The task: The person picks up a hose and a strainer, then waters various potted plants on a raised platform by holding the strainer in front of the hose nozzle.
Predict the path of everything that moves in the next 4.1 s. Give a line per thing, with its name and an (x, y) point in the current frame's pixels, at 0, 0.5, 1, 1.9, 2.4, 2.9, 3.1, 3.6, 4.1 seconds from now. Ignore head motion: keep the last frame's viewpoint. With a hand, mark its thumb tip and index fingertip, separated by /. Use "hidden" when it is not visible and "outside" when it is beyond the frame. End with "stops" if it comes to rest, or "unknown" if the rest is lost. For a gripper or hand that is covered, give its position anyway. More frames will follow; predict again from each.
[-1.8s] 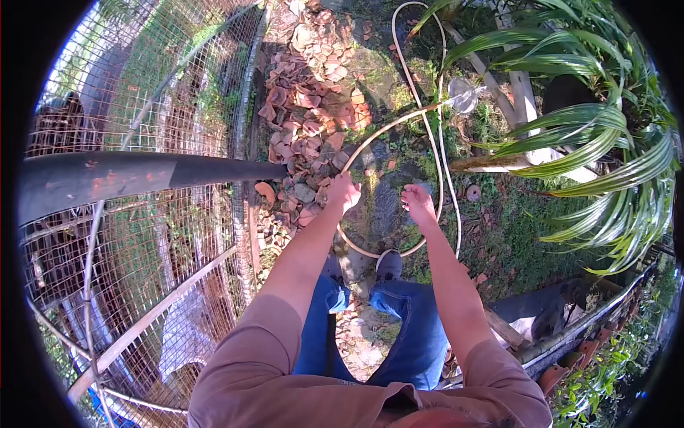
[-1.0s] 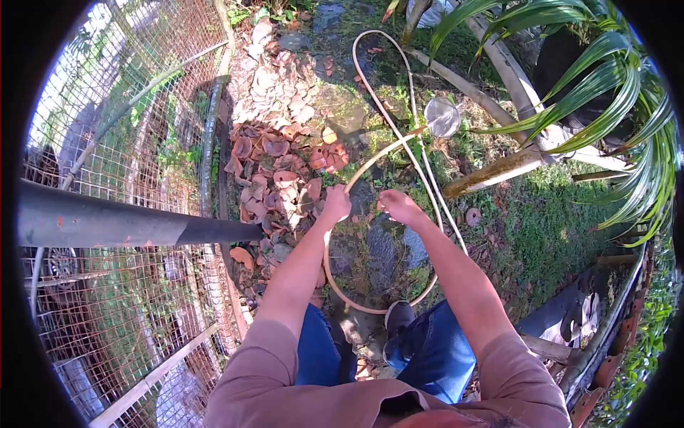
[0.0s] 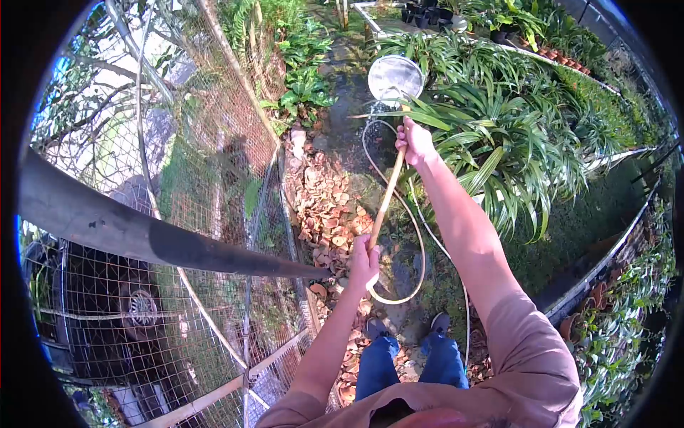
yellow garden hose: (383, 212) (504, 200) (548, 195) (586, 168) (609, 176) (610, 164) (608, 157) (591, 122) (595, 118)
round mesh strainer: (395, 81) (583, 70) (618, 120) (635, 110) (640, 107) (635, 91) (630, 88) (606, 61) (605, 64)
left hand: (374, 247)/(372, 240) (463, 230)/(452, 229) (518, 216)/(508, 214) (569, 186)/(563, 186) (590, 194)/(587, 193) (593, 185)/(591, 184) (593, 177)/(592, 177) (587, 137)/(586, 139) (596, 130)/(591, 133)
right hand: (407, 118)/(403, 123) (576, 89)/(575, 94) (612, 126)/(612, 129) (633, 126)/(632, 129) (638, 134)/(636, 131) (633, 121)/(631, 119) (628, 115)/(627, 115) (606, 83)/(604, 83) (602, 80)/(602, 79)

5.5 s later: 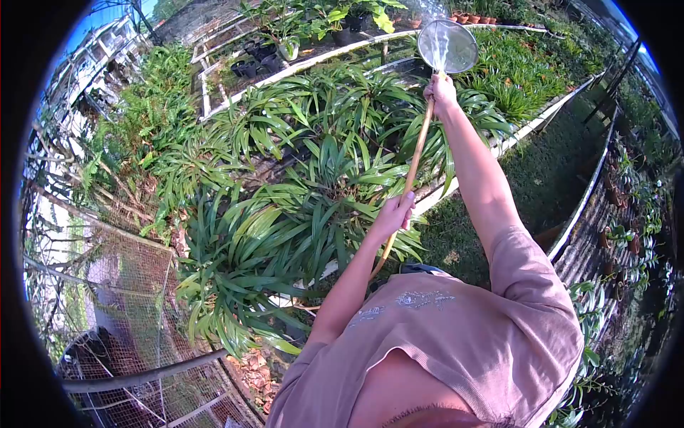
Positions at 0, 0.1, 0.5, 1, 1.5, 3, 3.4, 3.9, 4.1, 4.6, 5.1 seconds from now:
yellow garden hose: (414, 169) (421, 169) (450, 154) (508, 132) (525, 131) (532, 82) (536, 77) (555, 76) (555, 76) (548, 74) (544, 73)
round mesh strainer: (447, 47) (451, 50) (475, 54) (527, 53) (540, 61) (527, 39) (532, 33) (555, 37) (553, 37) (542, 30) (537, 30)
left hand: (412, 193)/(413, 208) (418, 192)/(421, 203) (449, 175)/(451, 187) (508, 146)/(504, 160) (527, 142)/(520, 155) (540, 89)/(542, 96) (544, 81)/(547, 87) (561, 80)/(563, 85) (561, 81)/(563, 86) (554, 81)/(556, 87) (552, 79)/(554, 85)
right hand: (431, 76)/(435, 74) (438, 80)/(442, 78) (462, 86)/(464, 84) (513, 77)/(516, 77) (530, 82)/(533, 82) (525, 50)/(524, 50) (528, 44)/(528, 44) (550, 47)/(550, 47) (550, 48)/(549, 48) (540, 43)/(539, 44) (535, 42)/(534, 43)

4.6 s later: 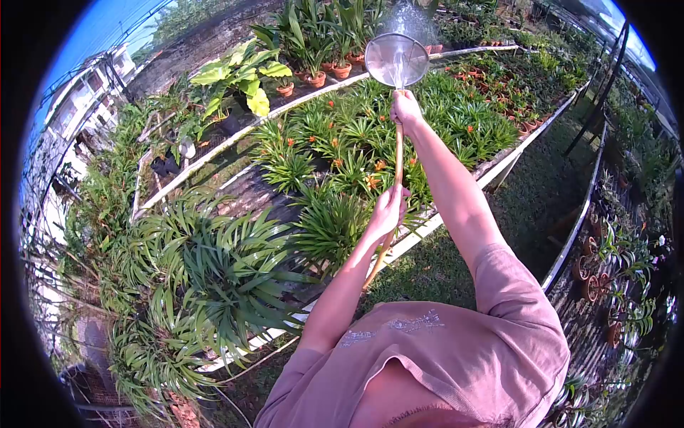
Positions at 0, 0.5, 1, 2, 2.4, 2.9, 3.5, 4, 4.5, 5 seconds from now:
yellow garden hose: (399, 167) (384, 171) (427, 160) (426, 145) (418, 142) (422, 141) (442, 141) (456, 135) (464, 153) (432, 165)
round mesh strainer: (397, 61) (387, 66) (436, 64) (427, 57) (419, 55) (433, 53) (449, 52) (458, 50) (463, 61) (405, 68)
left hand: (400, 189)/(409, 197) (383, 192)/(394, 201) (430, 177)/(436, 186) (433, 161)/(439, 169) (425, 160)/(431, 167) (424, 158)/(430, 166) (449, 156)/(454, 165) (465, 149)/(469, 157) (469, 167)/(474, 175) (439, 179)/(446, 188)
right hand: (394, 92)/(395, 95) (382, 95)/(384, 97) (429, 90)/(430, 93) (421, 80)/(419, 82) (414, 77)/(414, 79) unknown

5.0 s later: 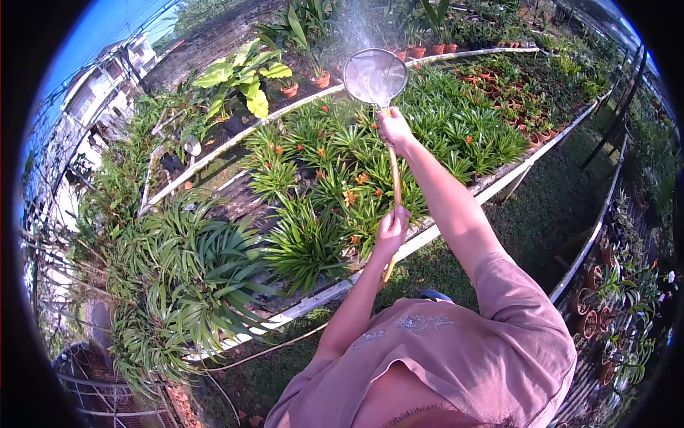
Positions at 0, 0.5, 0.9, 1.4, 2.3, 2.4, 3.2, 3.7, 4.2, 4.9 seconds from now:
yellow garden hose: (398, 190) (428, 166) (477, 137) (500, 102) (451, 114) (458, 114) (510, 104) (498, 111) (474, 120) (434, 161)
round mesh strainer: (375, 77) (402, 61) (473, 49) (498, 30) (434, 34) (442, 36) (512, 39) (492, 42) (456, 43) (397, 87)
left hand: (401, 208)/(410, 218) (436, 185)/(443, 194) (484, 151)/(488, 161) (507, 114)/(511, 123) (460, 128)/(466, 137) (466, 127)/(471, 136) (515, 114)/(517, 122) (504, 119)/(507, 128) (483, 129)/(487, 138) (443, 174)/(450, 181)
right hand: (378, 114)/(379, 113) (405, 95)/(406, 96) (467, 75)/(468, 76) (491, 50)/(491, 52) (434, 60)/(434, 60) (441, 61)/(442, 61) (505, 57)/(506, 59) (487, 62)/(488, 64) (455, 68)/(456, 69) (405, 111)/(405, 109)

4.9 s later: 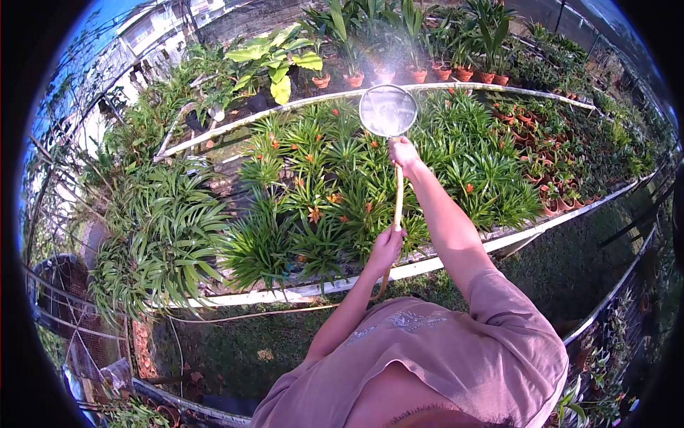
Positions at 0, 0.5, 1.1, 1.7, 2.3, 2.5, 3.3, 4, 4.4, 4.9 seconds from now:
yellow garden hose: (399, 208) (410, 201) (519, 157) (557, 145) (533, 147) (528, 158) (506, 208) (456, 224) (430, 229) (392, 239)
round mesh strainer: (388, 111) (416, 100) (539, 74) (572, 76) (543, 70) (539, 77) (545, 120) (517, 107) (495, 92) (473, 93)
left hand: (398, 228)/(405, 237) (409, 224)/(415, 233) (519, 173)/(521, 184) (561, 158)/(561, 169) (536, 161)/(537, 172) (532, 172)/(532, 183) (496, 232)/(487, 238) (434, 258)/(425, 265) (404, 260)/(400, 268) (363, 274)/(357, 284)
right hand: (389, 141)/(391, 139) (410, 132)/(413, 132) (526, 97)/(527, 98) (561, 93)/(561, 94) (534, 92)/(534, 92) (531, 101)/(530, 102) (533, 150)/(533, 148) (509, 135)/(510, 135) (493, 122)/(493, 124) (468, 124)/(468, 125)

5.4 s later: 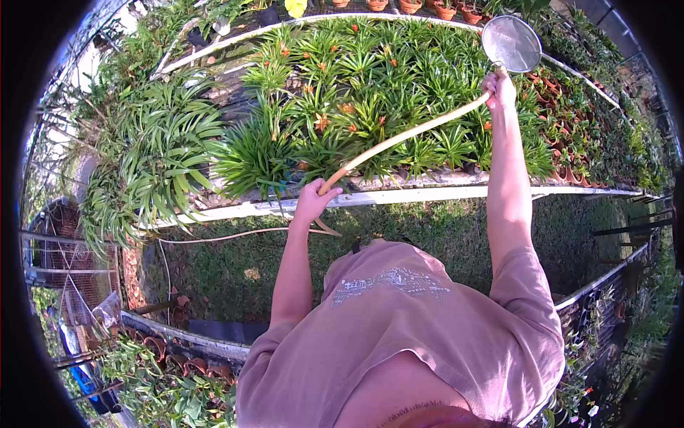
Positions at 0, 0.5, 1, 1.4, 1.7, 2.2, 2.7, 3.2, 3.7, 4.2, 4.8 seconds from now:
yellow garden hose: (374, 151) (278, 187) (234, 235) (226, 237) (246, 227) (176, 225) (130, 225) (106, 201) (96, 200) (81, 223) (80, 244)
round mesh strainer: (511, 45) (426, 25) (359, 41) (375, 61) (377, 40) (303, 30) (232, 78) (197, 76) (155, 94) (98, 149) (86, 165)
left hand: (338, 189)/(326, 194) (262, 229)/(262, 236) (219, 275)/(226, 274) (231, 279)/(240, 281) (238, 270)/(248, 269) (182, 267)/(189, 266) (129, 249)/(133, 248) (122, 231)/(126, 233) (111, 225)/(116, 227) (92, 232)/(97, 233) (88, 247)/(92, 248)
right hand: (498, 69)/(496, 70) (417, 43)/(416, 46) (357, 60)/(357, 63) (372, 70)/(372, 73) (379, 60)/(380, 66) (305, 59)/(300, 64) (236, 100)/(233, 107) (196, 99)/(195, 99) (157, 116)/(156, 117) (104, 167)/(104, 167) (92, 182)/(93, 184)

